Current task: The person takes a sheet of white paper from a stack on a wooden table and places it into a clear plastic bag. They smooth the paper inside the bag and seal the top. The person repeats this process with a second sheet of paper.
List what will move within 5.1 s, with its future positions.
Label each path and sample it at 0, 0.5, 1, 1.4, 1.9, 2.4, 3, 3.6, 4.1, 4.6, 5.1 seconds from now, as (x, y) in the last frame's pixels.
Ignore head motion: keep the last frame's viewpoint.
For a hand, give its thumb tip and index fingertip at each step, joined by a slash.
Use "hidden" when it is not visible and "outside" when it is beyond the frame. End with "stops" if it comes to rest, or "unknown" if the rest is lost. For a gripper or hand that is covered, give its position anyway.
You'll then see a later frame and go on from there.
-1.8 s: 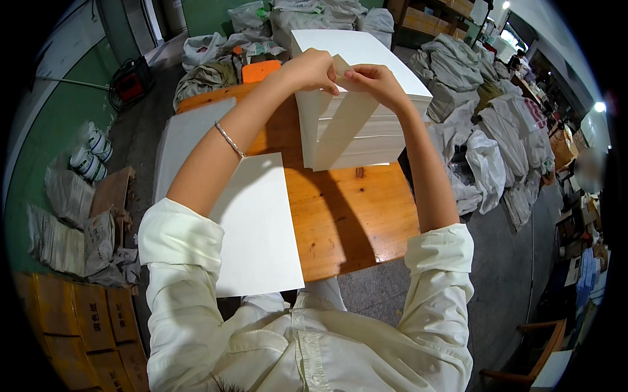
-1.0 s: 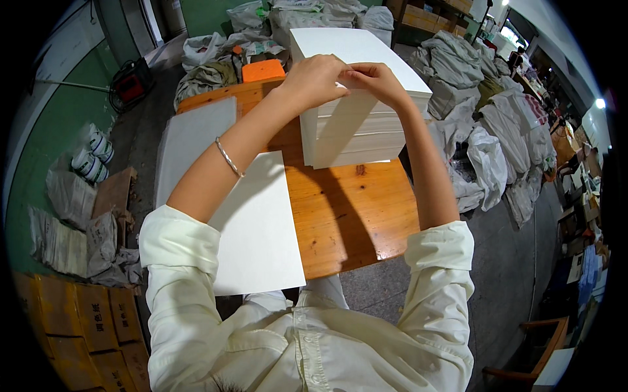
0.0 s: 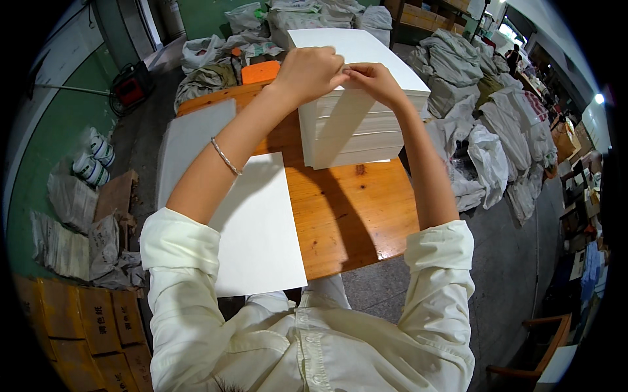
left hand: (338, 77)/(329, 70) (327, 89)/(323, 77) (338, 73)/(331, 63) (332, 89)/(328, 78) (333, 67)/(330, 59) (331, 87)/(326, 79) (338, 70)/(330, 64) (328, 80)/(327, 76) (338, 85)/(333, 73) (329, 79)/(328, 74) (342, 73)/(338, 63)

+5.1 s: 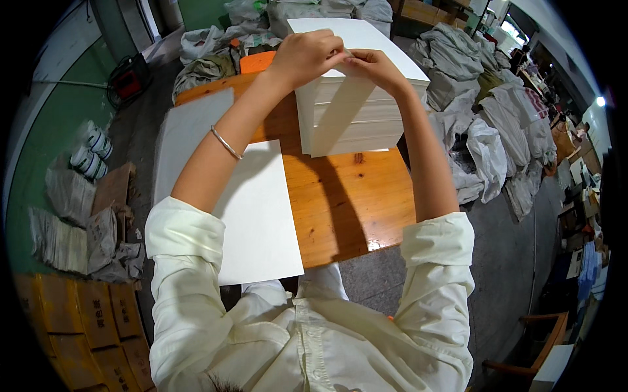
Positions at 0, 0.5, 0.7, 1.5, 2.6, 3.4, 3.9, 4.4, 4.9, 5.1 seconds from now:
sheaf of white paper: (353, 39) (352, 39) (353, 39) (288, 122) (243, 210) (248, 219) (236, 200) (231, 167) (227, 174) (231, 175)
left hand: (341, 60)/(337, 50) (328, 70)/(326, 63) (323, 61)/(323, 59) (234, 116)/(243, 114) (205, 206)/(211, 201) (199, 240)/(192, 228) (198, 239)/(188, 222) (197, 211)/(195, 196) (185, 208)/(185, 189) (189, 209)/(193, 194)
right hand: (344, 61)/(340, 57) (342, 61)/(339, 58) (342, 61)/(338, 59) (253, 208)/(240, 188) (283, 197)/(288, 186) (295, 206)/(297, 198) (293, 212)/(294, 200) (286, 197)/(287, 183) (284, 192)/(285, 186) (291, 189)/(289, 183)

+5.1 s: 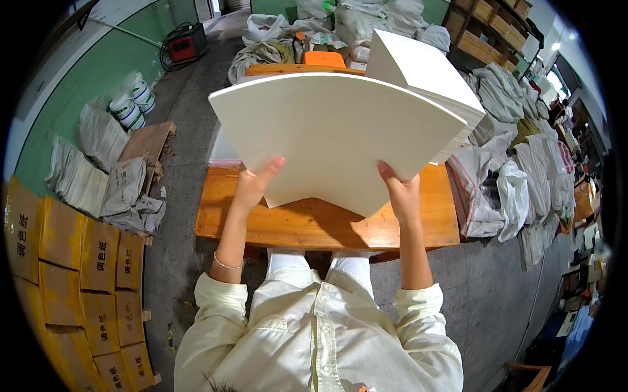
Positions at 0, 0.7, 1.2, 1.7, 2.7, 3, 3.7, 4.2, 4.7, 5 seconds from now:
sheaf of white paper: (329, 140) (360, 194) (366, 241) (355, 259) (344, 261) (335, 259) (329, 254) (337, 268) (339, 265) (346, 250)
clear plastic bag: (263, 109) (263, 109) (261, 118) (266, 118) (267, 120) (269, 119) (276, 135) (280, 146) (280, 155) (277, 153)
left hand: (278, 159)/(278, 149) (313, 177)/(307, 168) (252, 158)/(248, 139) (260, 168)/(257, 152) (270, 167)/(271, 159) (270, 164)/(270, 160) (281, 174)/(277, 173) (287, 181)/(282, 184) (287, 196)/(286, 195) (273, 212)/(271, 206)
right hand: (379, 166)/(377, 161) (455, 192)/(460, 134) (430, 270)/(421, 272) (419, 292)/(407, 294) (410, 290)/(399, 291) (404, 285)/(393, 284) (397, 281)/(389, 276) (404, 287)/(399, 279) (402, 283)/(399, 276) (400, 280)/(397, 273)

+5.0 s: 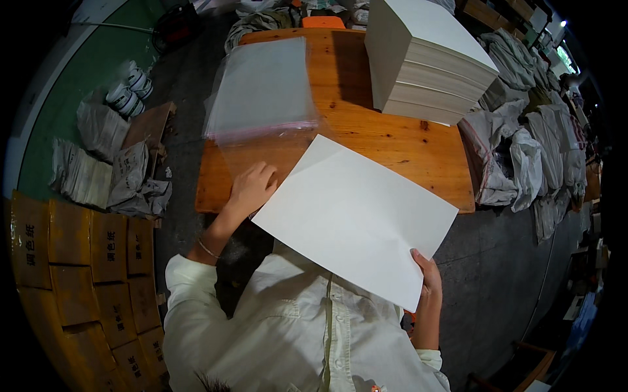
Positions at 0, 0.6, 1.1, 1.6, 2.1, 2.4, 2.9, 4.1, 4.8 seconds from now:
sheaf of white paper: (355, 218) (345, 227) (339, 230) (328, 223) (326, 232) (326, 233) (314, 238) (321, 231) (357, 238)
clear plastic bag: (275, 118) (266, 131) (268, 129) (260, 122) (262, 124) (262, 124) (242, 143) (261, 131) (304, 163)
left hand: (274, 180)/(272, 174) (251, 197)/(250, 195) (250, 200)/(249, 197) (259, 216)/(260, 211) (267, 202)/(274, 199) (276, 202)/(281, 198) (291, 226)/(294, 220) (325, 249)/(324, 237) (337, 254)/(335, 239)
right hand: (413, 250)/(409, 243) (396, 271)/(390, 264) (387, 277)/(382, 269) (379, 270)/(368, 264) (375, 274)/(366, 265) (375, 275)/(363, 266) (369, 277)/(360, 268) (404, 291)/(400, 277) (406, 282)/(407, 271)

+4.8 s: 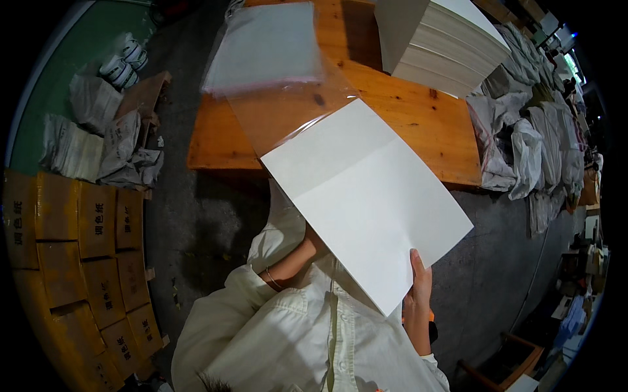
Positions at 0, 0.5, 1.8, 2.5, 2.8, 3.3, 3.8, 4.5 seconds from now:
sheaf of white paper: (365, 199) (353, 183) (336, 120) (314, 99) (307, 94) stops
clear plastic bag: (307, 122) (314, 132) (326, 101) (314, 105) (308, 101) stops
left hand: (338, 221)/(336, 205) (359, 237)/(359, 219) (320, 217)/(310, 210) (294, 189)/(302, 198) (289, 182)/(298, 194) (275, 195)/(285, 194) (265, 190)/(280, 196) (266, 192)/(277, 198)
right hand: (414, 252)/(413, 242) (399, 238)/(395, 228) (368, 188)/(357, 178) (338, 140)/(326, 136) (331, 129)/(320, 125) (343, 174)/(336, 166) (281, 194)/(279, 187) (281, 197)/(281, 191)

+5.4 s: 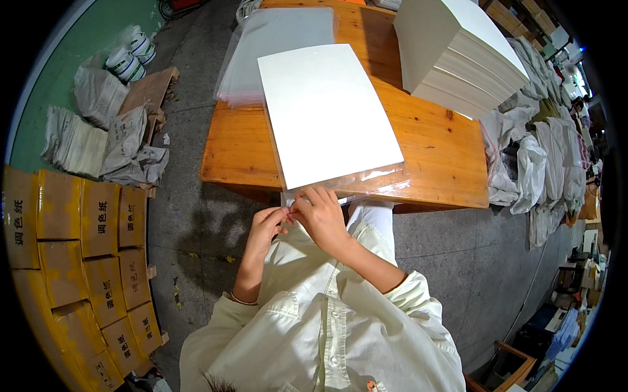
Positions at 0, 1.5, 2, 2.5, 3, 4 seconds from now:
sheaf of white paper: (327, 112) (327, 112) (327, 112) (327, 112) (330, 112) (317, 125)
clear plastic bag: (328, 119) (328, 119) (329, 119) (327, 119) (331, 119) (318, 132)
thin adhesive backing strip: hidden hidden (352, 197) (485, 225) (490, 198) (452, 209)
left hand: (284, 209)/(292, 212) (286, 210)/(294, 215) (283, 205)/(292, 209) (282, 208)/(292, 213) (291, 207)/(293, 189) (265, 218)/(264, 211)
right hand: (297, 214)/(299, 208) (301, 217)/(302, 213) (312, 223)/(317, 219) (521, 247)/(517, 245) (490, 208)/(493, 199) (391, 205)/(389, 196)

